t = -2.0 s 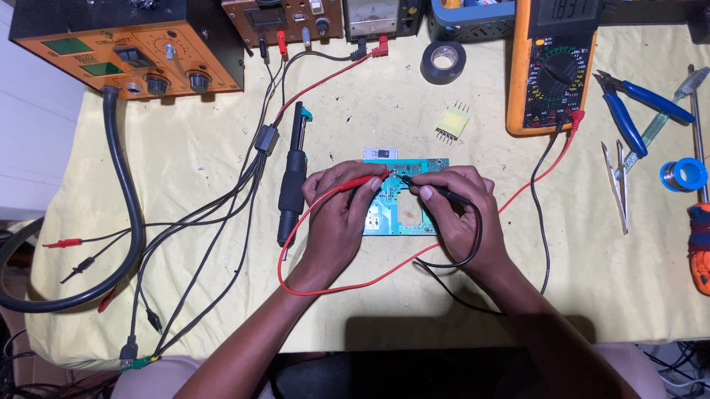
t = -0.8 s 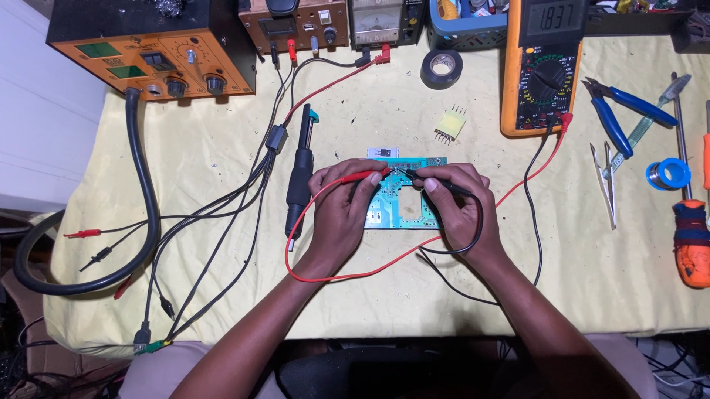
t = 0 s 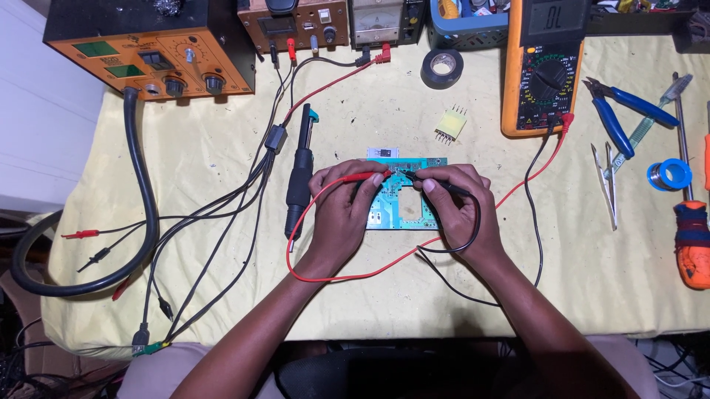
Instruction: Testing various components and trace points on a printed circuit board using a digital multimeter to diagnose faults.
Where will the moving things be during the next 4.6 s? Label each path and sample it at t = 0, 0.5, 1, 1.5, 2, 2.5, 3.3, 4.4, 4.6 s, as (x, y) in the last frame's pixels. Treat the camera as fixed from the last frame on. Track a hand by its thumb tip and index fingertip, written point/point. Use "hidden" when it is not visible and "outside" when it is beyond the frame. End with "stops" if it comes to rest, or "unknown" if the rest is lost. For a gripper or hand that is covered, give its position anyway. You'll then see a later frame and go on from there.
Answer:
red multimeter probe: (365, 176) (365, 176) (359, 177) (345, 177) (336, 177) stops
black multimeter probe: (440, 184) (441, 182) (466, 171) (472, 179) (481, 174) stops
green printed circuit board: (399, 194) (399, 194) (400, 194) (400, 194) (399, 184) stops
left hand: (375, 174)/(388, 166) (375, 173)/(388, 167) (369, 175)/(384, 161) (359, 171)/(372, 152) (346, 174)/(359, 149) (344, 175)/(356, 150) stops
right hand: (428, 180)/(416, 173) (427, 180)/(416, 174) (447, 169)/(431, 158) (450, 189)/(446, 166) (456, 186)/(455, 164) (454, 189)/(457, 164) (456, 191)/(459, 163) stops

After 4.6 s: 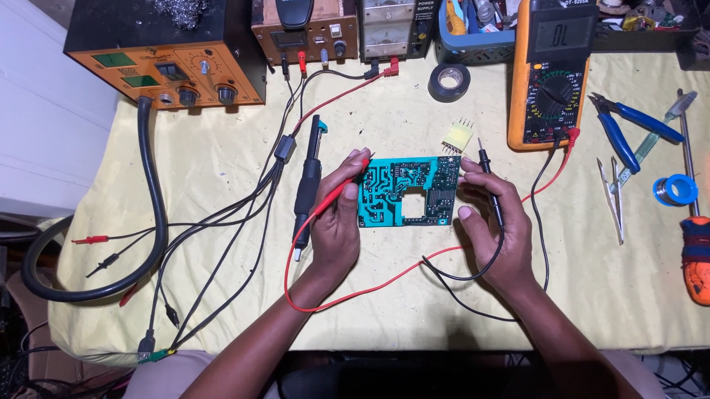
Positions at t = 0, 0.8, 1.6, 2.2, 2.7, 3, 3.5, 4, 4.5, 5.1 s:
red multimeter probe: (341, 187) (347, 185) (349, 184) (343, 179) (340, 179) (338, 179) (335, 177) (366, 181) stops
black multimeter probe: (490, 186) (479, 185) (471, 187) (465, 186) (465, 185) (472, 189) (466, 186) (453, 195) (438, 201) (426, 204)
left hand: (351, 188)/(363, 165) (360, 184)/(372, 165) (362, 180)/(376, 164) (353, 177)/(370, 162) (350, 176)/(366, 161) (349, 178)/(362, 162) (341, 177)/(355, 161) (374, 183)/(383, 165) stops
right hand: (461, 208)/(466, 178) (449, 208)/(455, 178) (446, 209)/(446, 181) (444, 213)/(439, 184) (455, 200)/(443, 176) (463, 200)/(456, 166) (464, 200)/(457, 167) (449, 204)/(440, 181) (437, 210)/(426, 188) (427, 214)/(415, 191)

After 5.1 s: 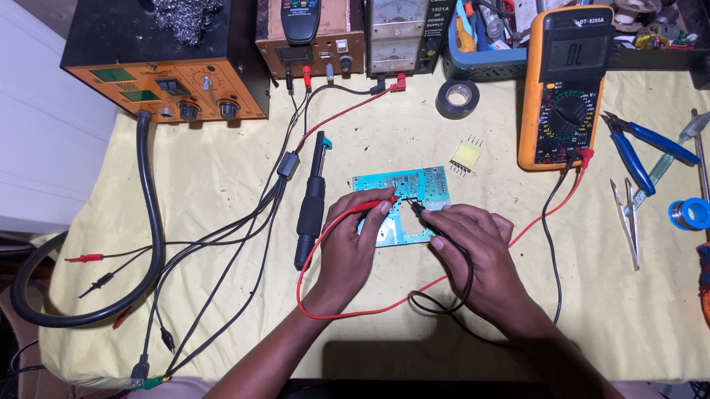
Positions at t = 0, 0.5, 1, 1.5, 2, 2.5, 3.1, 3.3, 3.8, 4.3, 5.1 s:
black multimeter probe: (435, 226) (435, 225) (435, 225) (440, 226) (439, 227) (440, 226) (444, 226) (445, 225) (445, 224) (445, 224) (467, 239)
left hand: (383, 206)/(393, 189) (384, 206)/(394, 189) (385, 206)/(397, 190) (392, 207)/(404, 195) (391, 206)/(403, 195) (391, 206)/(403, 195) (392, 206)/(404, 196) (388, 204)/(400, 193) (384, 205)/(396, 193) (385, 204)/(397, 193) (393, 212)/(402, 214)
right hand: (436, 236)/(423, 212) (434, 236)/(423, 211) (434, 235)/(423, 211) (438, 233)/(428, 211) (438, 233)/(428, 210) (439, 234)/(427, 212) (444, 232)/(433, 210) (444, 232)/(433, 211) (445, 231)/(432, 211) (446, 231)/(433, 211) (475, 229)/(457, 240)

